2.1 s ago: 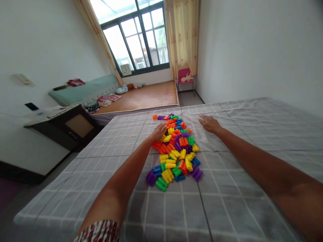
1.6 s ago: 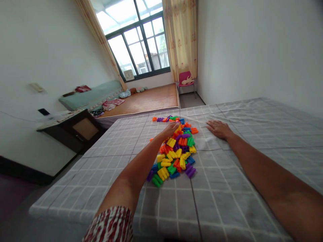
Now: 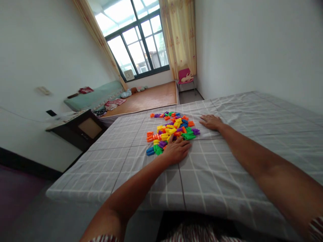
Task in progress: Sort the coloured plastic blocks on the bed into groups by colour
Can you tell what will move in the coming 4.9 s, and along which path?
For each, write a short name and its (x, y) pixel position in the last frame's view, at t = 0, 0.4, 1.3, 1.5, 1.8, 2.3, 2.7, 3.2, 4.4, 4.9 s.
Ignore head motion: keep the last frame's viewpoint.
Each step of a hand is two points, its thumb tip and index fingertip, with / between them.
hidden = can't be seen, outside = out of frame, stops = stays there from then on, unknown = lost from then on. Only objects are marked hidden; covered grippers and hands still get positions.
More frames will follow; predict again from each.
pile of coloured plastic blocks: (171, 132) (170, 132) (168, 134) (166, 134) (166, 133) (163, 134) (161, 133) (163, 133) (163, 131) (167, 134)
left hand: (188, 152)/(193, 146) (188, 152)/(192, 147) (183, 143)/(185, 140) (178, 140)/(180, 138) (189, 146)/(190, 147) (192, 152)/(196, 148) (185, 147)/(188, 144) (184, 145)/(187, 142) (176, 138)/(179, 133) (156, 133)/(159, 131)
right hand: (200, 121)/(200, 118) (212, 121)/(212, 117) (178, 126)/(176, 120) (177, 125)/(173, 122) (189, 134)/(188, 129) (177, 131)/(174, 129) (177, 128)/(174, 127) (182, 130)/(180, 127) (182, 129)/(178, 125) (185, 126)/(183, 126)

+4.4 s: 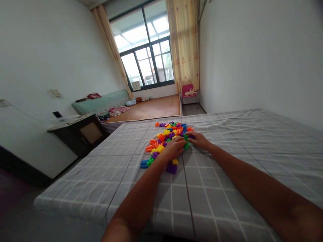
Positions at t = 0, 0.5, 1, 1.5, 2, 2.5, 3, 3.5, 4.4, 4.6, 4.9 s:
pile of coloured plastic blocks: (168, 141) (172, 144) (172, 145) (170, 147) (172, 143) (170, 144) stops
yellow plastic block: hidden hidden hidden (176, 143) (204, 130) (207, 122) (205, 127) stops
left hand: (183, 149)/(186, 143) (162, 142)/(164, 140) (160, 143)/(162, 143) (167, 147)/(167, 140) (174, 145)/(175, 142) (174, 148)/(176, 146) (174, 148)/(177, 146) (158, 139)/(160, 136) (158, 144)/(159, 142) (158, 143)/(161, 141) (164, 146)/(168, 144)
right hand: (188, 140)/(185, 135) (191, 137)/(190, 137) (186, 139)/(183, 139) (180, 144)/(177, 140) (202, 131)/(203, 130) (206, 123)/(206, 120) (206, 129)/(203, 125) (191, 128)/(187, 125) (180, 134)/(181, 132) (178, 136)/(176, 135) (182, 135)/(179, 134)

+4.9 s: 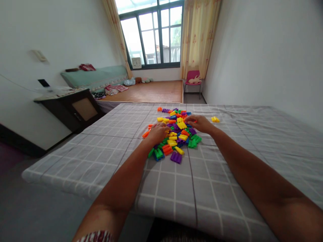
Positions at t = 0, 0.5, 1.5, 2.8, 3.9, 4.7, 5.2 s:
left hand: (167, 133)/(171, 130) (163, 130)/(164, 129) (160, 129)/(163, 128) (173, 138)/(175, 135) (163, 131)/(164, 130) stops
right hand: (188, 123)/(185, 122) (185, 132)/(184, 131) (213, 126)/(219, 128) (185, 130)/(183, 127) (193, 140)/(190, 137) (194, 141)/(192, 139) (196, 133)/(190, 127)

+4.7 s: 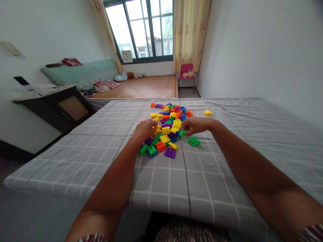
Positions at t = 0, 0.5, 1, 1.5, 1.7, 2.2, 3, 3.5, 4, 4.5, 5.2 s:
green plastic block: hidden (185, 124) (229, 111) (234, 118) (233, 119) (232, 118) (239, 119) stops
orange plastic block: (161, 146) (161, 146) (161, 146) (161, 146) (161, 146) (161, 146) (161, 146) (161, 146) (161, 146) (159, 147) (218, 122)
left hand: (156, 127)/(157, 126) (156, 127)/(157, 126) (156, 126)/(157, 126) (156, 126)/(156, 125) (156, 126)/(156, 125) (156, 126)/(156, 125) (156, 126)/(156, 125) (161, 126)/(162, 126) (146, 123)/(150, 122) stops
right hand: (187, 135)/(185, 133) (188, 127)/(182, 121) (226, 112)/(232, 111) (230, 120)/(231, 116) (228, 122)/(230, 118) (231, 122)/(230, 118) (238, 122)/(236, 117) (218, 108)/(216, 106) (175, 118)/(174, 116) (159, 152)/(155, 146) (218, 119)/(214, 116)

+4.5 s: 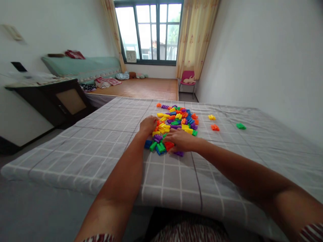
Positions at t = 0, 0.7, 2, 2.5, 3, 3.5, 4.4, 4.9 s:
pile of coloured plastic blocks: (171, 128) (172, 128) (172, 128) (172, 128) (174, 128) (171, 129) (164, 130) (163, 132)
orange plastic block: (169, 145) (222, 126) (223, 126) (217, 125) stops
left hand: (156, 122)/(158, 121) (155, 122)/(156, 121) (155, 123)/(156, 122) (155, 123)/(156, 122) (184, 133)/(187, 131) (181, 143)/(180, 143) (177, 130)/(174, 132) (163, 109)/(160, 111)
right hand: (169, 148)/(165, 142) (222, 123)/(218, 120) (221, 128)/(218, 124) (214, 129)/(213, 124) (201, 121)/(197, 113) (178, 119)/(177, 118) (183, 105)/(180, 111) (180, 104)/(176, 110)

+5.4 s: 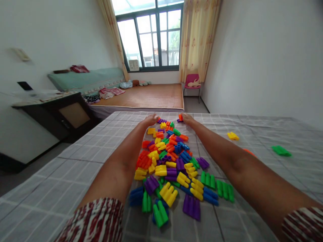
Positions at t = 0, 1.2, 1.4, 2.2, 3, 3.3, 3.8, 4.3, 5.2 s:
pile of coloured plastic blocks: (167, 165) (169, 170) (169, 170) (172, 171) (170, 170) (169, 169) (169, 169) (169, 169) (172, 175)
orange plastic block: (181, 118) (285, 159) (283, 166) (271, 161) (287, 176) stops
orange plastic block: hidden (201, 145) (201, 145) (201, 145) (195, 144) (198, 139) (222, 160) (244, 144) (245, 154)
left hand: (159, 117)/(157, 116) (239, 212)/(242, 206) (234, 200)/(235, 198) (222, 184)/(225, 178) (178, 157)/(177, 157) (179, 157)/(177, 158) (180, 157)/(178, 157) (181, 158)/(178, 157) (188, 168)/(190, 163)
right hand: (175, 115)/(177, 119) (260, 148)/(259, 144) (264, 159)/(256, 149) (250, 155)/(246, 142) (198, 143)/(190, 137) (198, 139)/(195, 135) (221, 159)/(212, 145) (242, 147)/(237, 139) (199, 161)/(191, 153)

